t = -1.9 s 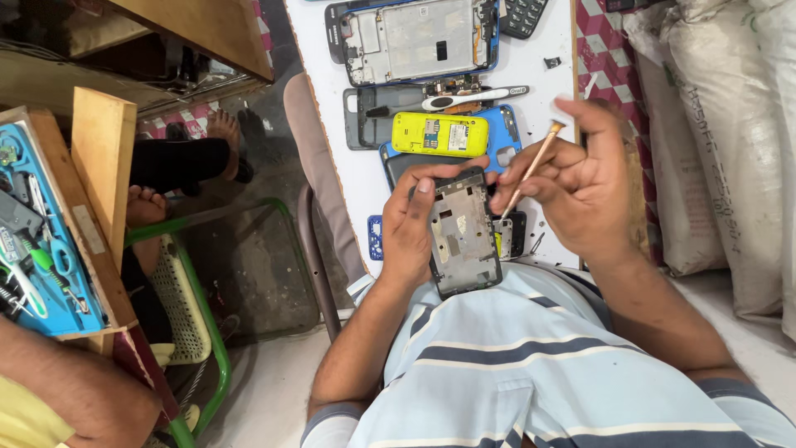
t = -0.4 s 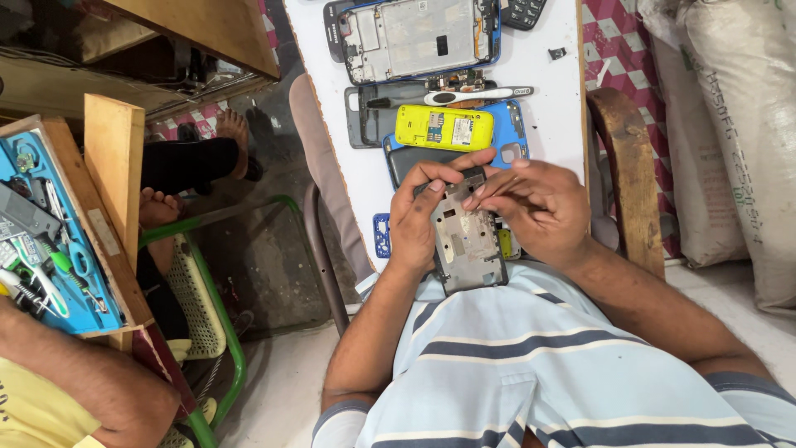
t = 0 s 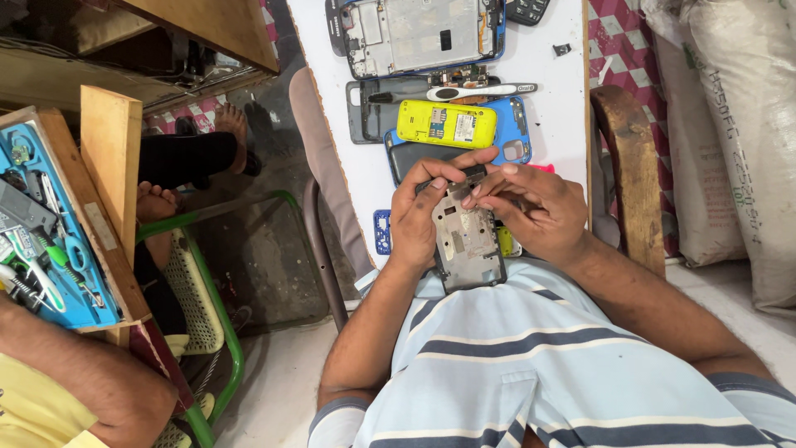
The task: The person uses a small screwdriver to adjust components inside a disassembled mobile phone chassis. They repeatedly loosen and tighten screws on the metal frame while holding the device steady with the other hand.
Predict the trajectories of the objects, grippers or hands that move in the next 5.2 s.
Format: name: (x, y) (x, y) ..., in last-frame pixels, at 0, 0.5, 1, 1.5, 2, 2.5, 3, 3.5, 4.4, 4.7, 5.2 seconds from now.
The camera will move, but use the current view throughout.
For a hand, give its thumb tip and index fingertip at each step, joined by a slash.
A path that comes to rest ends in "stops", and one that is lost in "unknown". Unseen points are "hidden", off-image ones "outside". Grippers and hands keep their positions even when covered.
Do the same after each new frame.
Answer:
small copper-coloured screwdriver: (490, 190) (502, 190) (493, 190) (491, 192) (491, 185) (475, 189) (474, 189) (485, 184) (474, 189) (475, 187) (487, 179)
right hand: (490, 205)/(504, 165) (497, 200)/(526, 165) (489, 205)/(510, 166) (488, 206)/(504, 169) (486, 198)/(509, 159) (473, 204)/(487, 167) (473, 203)/(484, 167) (485, 197)/(500, 158) (474, 202)/(482, 165) (476, 201)/(484, 164) (483, 191)/(503, 146)

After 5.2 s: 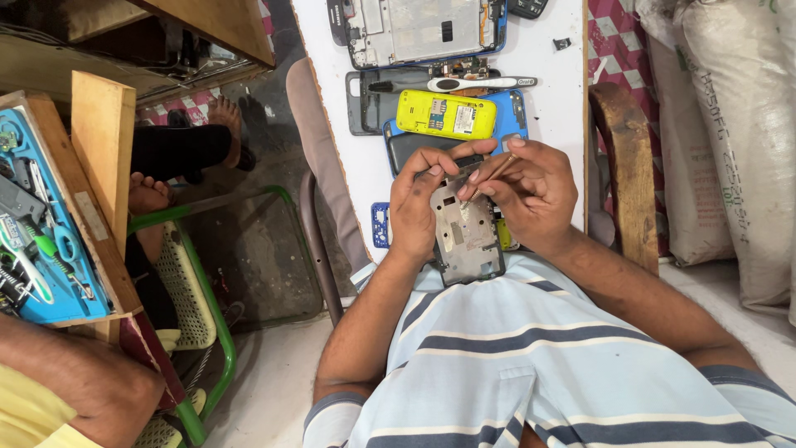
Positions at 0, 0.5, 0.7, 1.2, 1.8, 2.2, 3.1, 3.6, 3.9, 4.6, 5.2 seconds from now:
small copper-coloured screwdriver: (493, 174) (492, 174) (488, 178) (485, 183) (476, 186) (475, 189) (480, 185) (476, 189) (475, 191) (483, 184) (478, 188)
right hand: (487, 187)/(509, 141) (488, 187)/(510, 142) (484, 193)/(503, 154) (479, 202)/(498, 158) (472, 202)/(485, 163) (472, 203)/(483, 166) (477, 201)/(491, 164) (474, 203)/(485, 168) (474, 203)/(486, 169) (480, 200)/(496, 159) (476, 200)/(487, 164)

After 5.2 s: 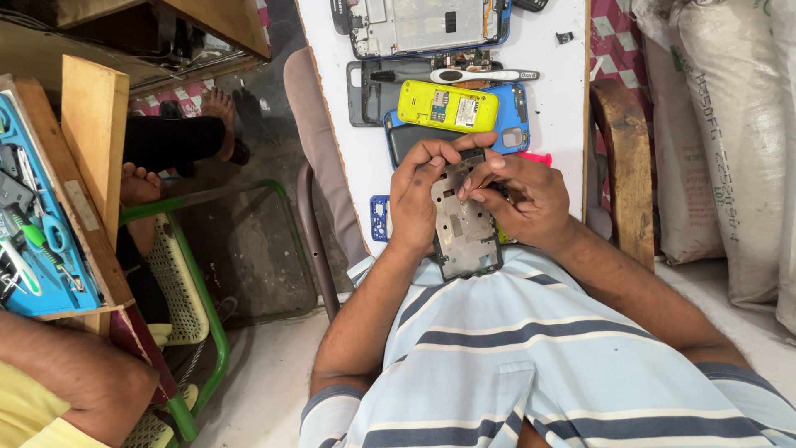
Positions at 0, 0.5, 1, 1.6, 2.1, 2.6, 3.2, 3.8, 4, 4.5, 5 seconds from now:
right hand: (478, 195)/(490, 159) (486, 188)/(503, 146) (481, 195)/(496, 157) (476, 198)/(487, 161) (486, 191)/(506, 148) (479, 196)/(494, 156) (483, 192)/(497, 149) (477, 197)/(490, 160) (476, 198)/(487, 161) (476, 196)/(487, 162) (481, 192)/(499, 150)

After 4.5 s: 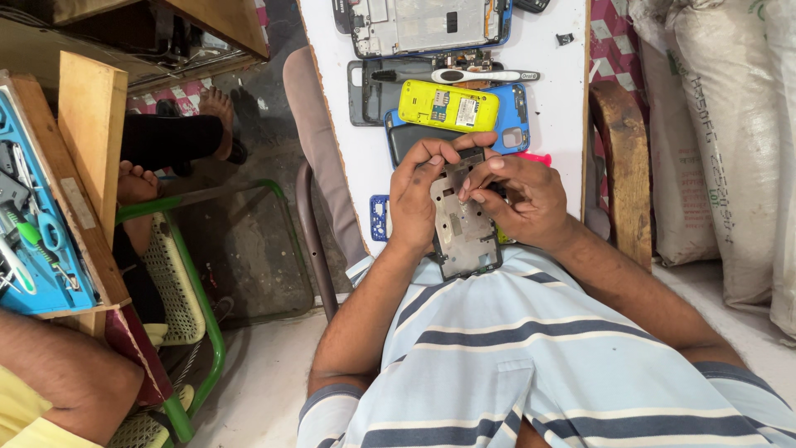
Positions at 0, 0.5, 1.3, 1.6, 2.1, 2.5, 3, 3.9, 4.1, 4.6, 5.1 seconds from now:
right hand: (478, 196)/(490, 161) (483, 191)/(501, 148) (479, 194)/(492, 157) (482, 188)/(499, 148) (481, 193)/(499, 153) (480, 193)/(493, 156) (482, 186)/(498, 147) (477, 194)/(486, 153) (477, 195)/(487, 156) (479, 188)/(490, 146) (478, 190)/(493, 149)

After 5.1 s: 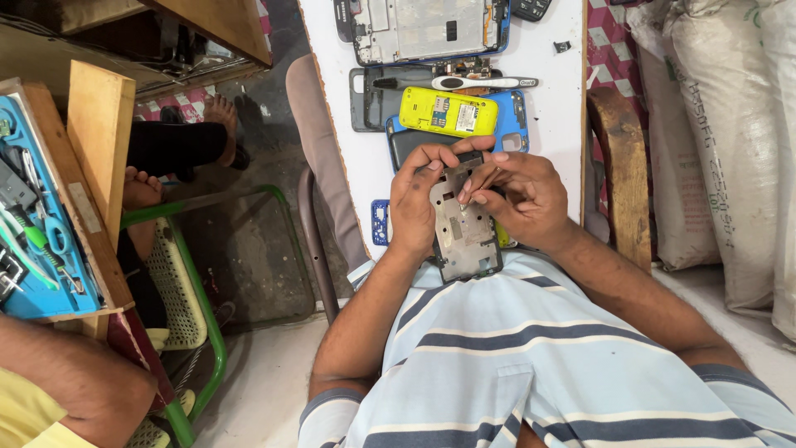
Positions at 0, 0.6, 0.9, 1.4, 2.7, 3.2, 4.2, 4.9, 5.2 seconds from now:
small copper-coloured screwdriver: (483, 184) (479, 185) (484, 181) (492, 177) (493, 171) (484, 181) (494, 171) (490, 175) (483, 184)
right hand: (479, 197)/(493, 157) (477, 197)/(486, 159) (482, 193)/(494, 153) (485, 188)/(511, 148) (488, 182)/(515, 141) (480, 194)/(501, 159) (489, 183)/(514, 142) (485, 189)/(508, 150) (476, 199)/(498, 160)

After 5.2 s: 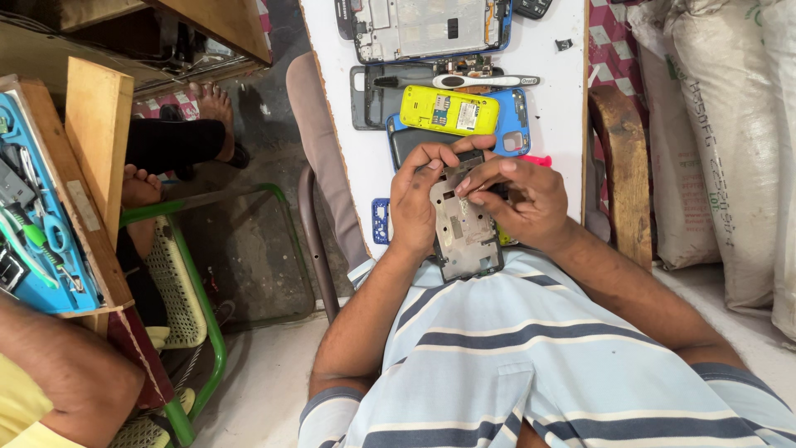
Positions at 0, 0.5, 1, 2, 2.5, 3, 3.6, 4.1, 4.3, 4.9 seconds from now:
small copper-coloured screwdriver: (485, 183) (489, 178) (489, 180) (498, 170) (486, 177) (483, 178) (482, 176) (491, 170) (486, 173) (492, 167)
right hand: (477, 198)/(499, 159) (482, 195)/(505, 153) (480, 193)/(504, 156) (487, 190)/(513, 142) (477, 195)/(502, 156) (475, 197)/(494, 155) (473, 196)/(494, 153) (479, 188)/(508, 143) (475, 193)/(501, 148) (481, 186)/(509, 138)

